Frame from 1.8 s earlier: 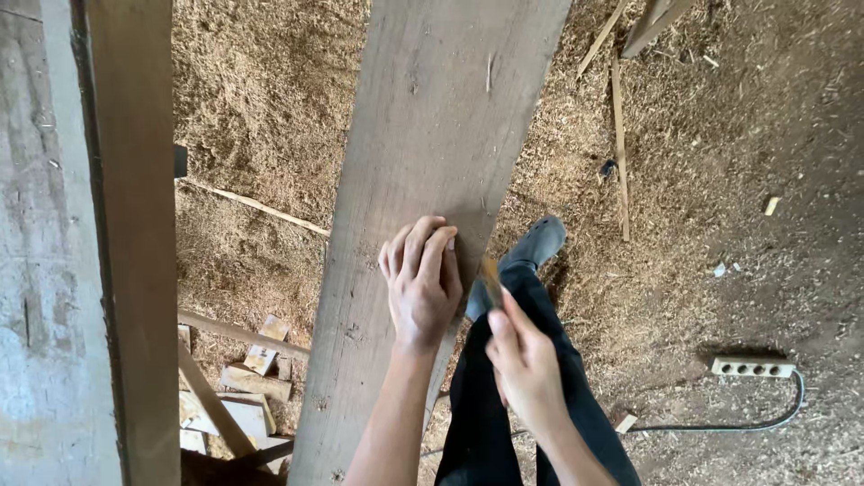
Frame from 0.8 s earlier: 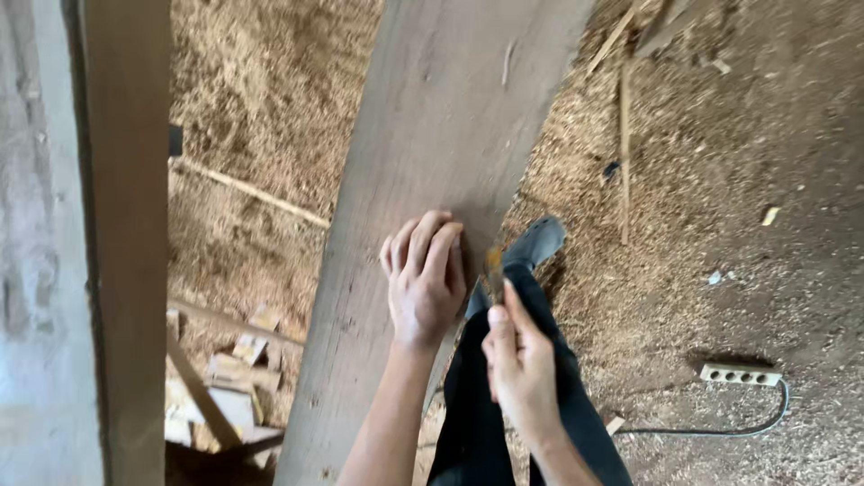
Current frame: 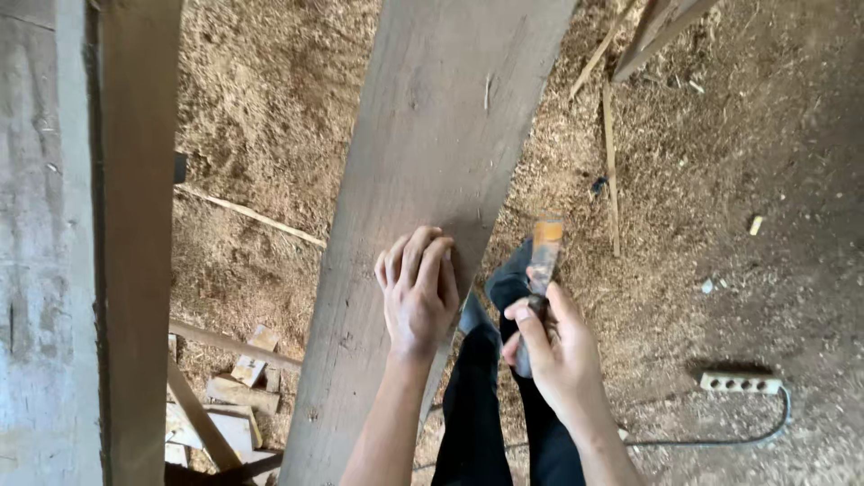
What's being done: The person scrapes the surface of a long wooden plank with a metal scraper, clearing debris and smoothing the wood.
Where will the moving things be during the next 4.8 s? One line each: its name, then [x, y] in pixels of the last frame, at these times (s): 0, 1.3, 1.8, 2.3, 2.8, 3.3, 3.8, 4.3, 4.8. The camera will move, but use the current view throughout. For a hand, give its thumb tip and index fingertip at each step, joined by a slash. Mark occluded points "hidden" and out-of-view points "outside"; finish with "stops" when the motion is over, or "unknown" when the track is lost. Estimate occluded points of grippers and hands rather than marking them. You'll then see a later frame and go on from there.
rusty metal scraper with dark handle: [540, 277] [478, 317] [473, 335] [465, 339] [453, 393] [455, 370] [457, 373] [464, 337] [464, 349]
left hand: [443, 257]/[446, 243] [450, 249]/[454, 237] [441, 254]/[443, 243] [431, 290]/[437, 272] [425, 289]/[432, 273] [419, 291]/[430, 274] [414, 295]/[428, 275] [416, 292]/[428, 273] [418, 289]/[430, 270]
right hand: [524, 310]/[530, 274] [474, 348]/[465, 365] [462, 358]/[455, 376] [462, 373]/[457, 390] [444, 400]/[438, 414] [447, 400]/[442, 405] [448, 397]/[441, 404] [452, 372]/[446, 385] [457, 358]/[449, 371]

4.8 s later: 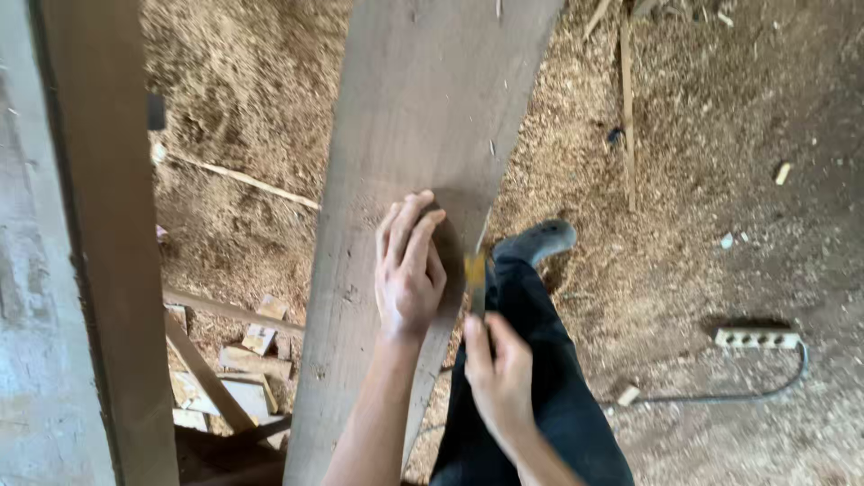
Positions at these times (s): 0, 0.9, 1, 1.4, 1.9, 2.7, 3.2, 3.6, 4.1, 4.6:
rusty metal scraper with dark handle: [477, 298] [485, 280] [485, 255] [487, 259] [480, 306] [483, 280] [476, 301] [485, 276] [486, 275] [530, 281]
right hand: [469, 307]/[461, 323] [477, 291]/[468, 310] [477, 289]/[471, 314] [480, 303]/[471, 325] [471, 319]/[462, 334] [471, 320]/[465, 337] [469, 314]/[460, 329] [473, 297]/[465, 317] [474, 297]/[468, 322] [532, 288]/[509, 310]

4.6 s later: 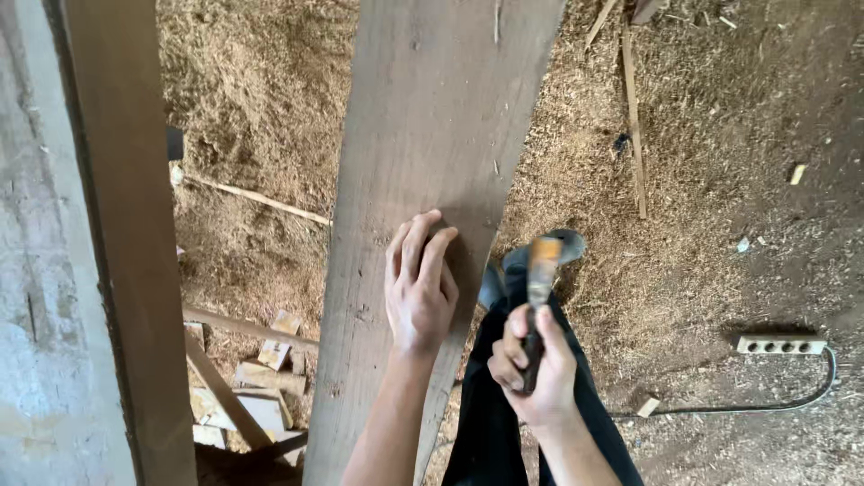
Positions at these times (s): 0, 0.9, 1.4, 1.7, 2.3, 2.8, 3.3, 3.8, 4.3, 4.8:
rusty metal scraper with dark handle: [539, 297] [587, 287] [533, 262] [506, 250] [498, 276] [487, 275] [496, 285] [482, 335] [480, 338] [478, 357]
left hand: [436, 250]/[449, 228] [503, 234]/[493, 205] [467, 196]/[466, 169] [465, 176]/[468, 150] [454, 174]/[459, 150] [456, 183]/[459, 157] [457, 174]/[462, 151] [450, 205]/[454, 182] [423, 255]/[437, 225] [427, 257]/[441, 227]
right hand: [540, 304]/[518, 326] [601, 292]/[576, 317] [534, 291]/[521, 305] [495, 274]/[491, 274] [485, 302]/[481, 316] [483, 314]/[478, 319] [486, 313]/[486, 334] [478, 353]/[477, 363] [472, 366]/[477, 389] [474, 385]/[478, 407]

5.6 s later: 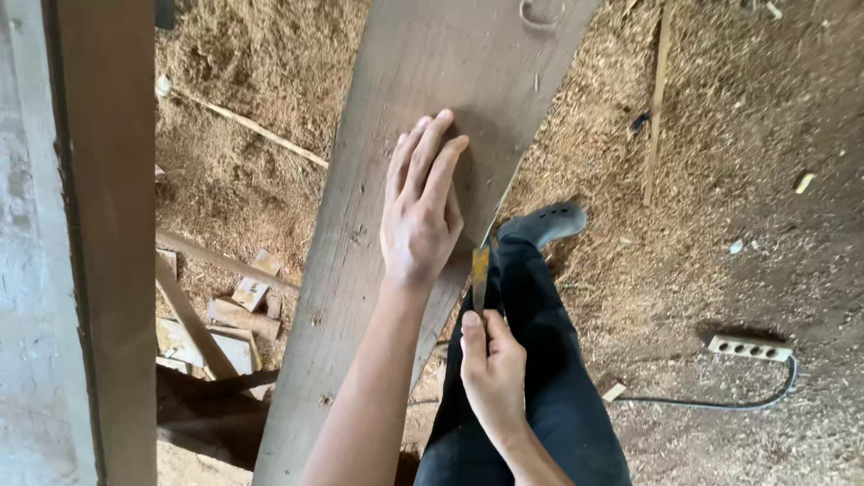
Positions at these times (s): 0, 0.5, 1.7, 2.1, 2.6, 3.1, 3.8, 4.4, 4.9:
rusty metal scraper with dark handle: [479, 296] [492, 267] [497, 262] [484, 281] [497, 251] [504, 247] [530, 223] [551, 243] [511, 217]
left hand: [437, 179]/[454, 142] [442, 166]/[460, 127] [442, 171]/[460, 131] [440, 169]/[455, 132] [445, 168]/[462, 134] [444, 165]/[459, 132] [446, 165]/[459, 132] [506, 201]/[511, 187] [462, 178]/[461, 157]
right hand: [462, 324]/[458, 342] [481, 292]/[473, 308] [484, 282]/[478, 304] [481, 282]/[473, 304] [483, 276]/[474, 298] [513, 261]/[494, 281] [537, 218]/[513, 236] [550, 265]/[531, 283] [502, 247]/[496, 270]

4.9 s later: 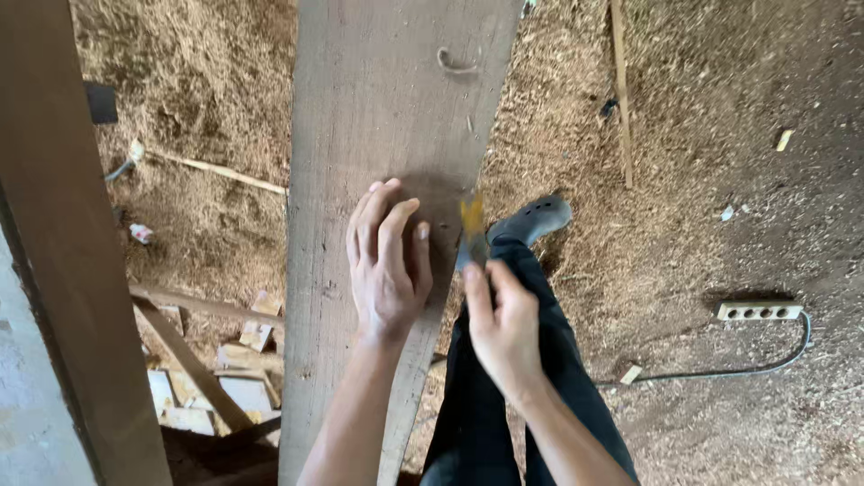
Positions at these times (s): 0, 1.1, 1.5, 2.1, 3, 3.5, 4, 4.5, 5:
rusty metal scraper with dark handle: [478, 247] [484, 249] [493, 206] [597, 124] outside [533, 179] [502, 260] [478, 258] [473, 262]
left hand: [419, 222]/[414, 203] [419, 216]/[418, 199] [415, 223]/[415, 202] [491, 134]/[489, 98] [473, 142]/[465, 123] [410, 131]/[406, 103] [432, 175]/[438, 155] [436, 162]/[438, 139] [440, 160]/[442, 140]
right hand: [472, 280]/[472, 300] [481, 277]/[487, 278] [516, 254]/[509, 214] [591, 181]/[582, 124] outside [539, 212]/[531, 171] [496, 268]/[497, 269] [468, 277]/[462, 270] [466, 299]/[462, 301]

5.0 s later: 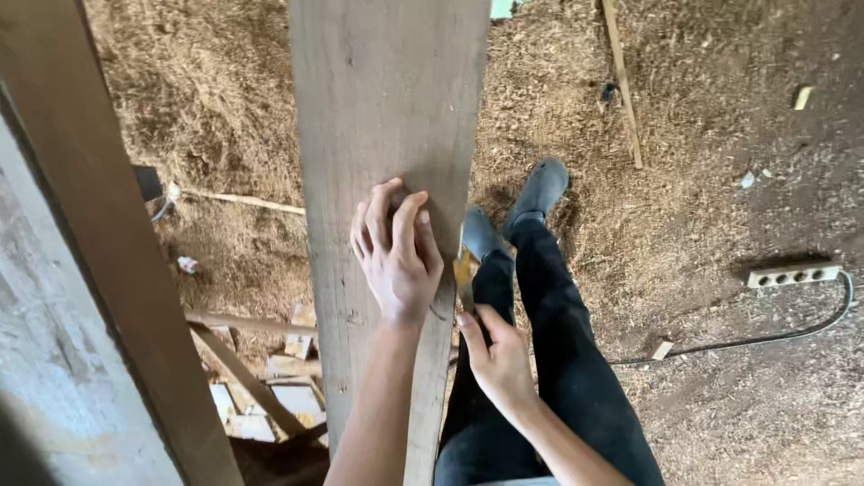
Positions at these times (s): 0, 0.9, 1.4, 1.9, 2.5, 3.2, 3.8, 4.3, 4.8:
rusty metal scraper with dark handle: [466, 296] [467, 258] [471, 272] [471, 282] [472, 255] [479, 280] [473, 245] [484, 276] [483, 328]
left hand: [422, 220]/[421, 203] [420, 213]/[419, 194] [420, 207]/[421, 188] [425, 208]/[427, 190] [426, 197]/[432, 177] [424, 202]/[430, 182] [421, 208]/[424, 185] [416, 207]/[417, 188] [412, 209]/[415, 190]
right hand: [462, 330]/[461, 331] [465, 285]/[459, 283] [465, 295]/[461, 292] [466, 305]/[464, 307] [473, 264]/[466, 284] [479, 298]/[478, 322] [475, 281]/[471, 305] [481, 297]/[476, 326] [474, 325]/[474, 344]

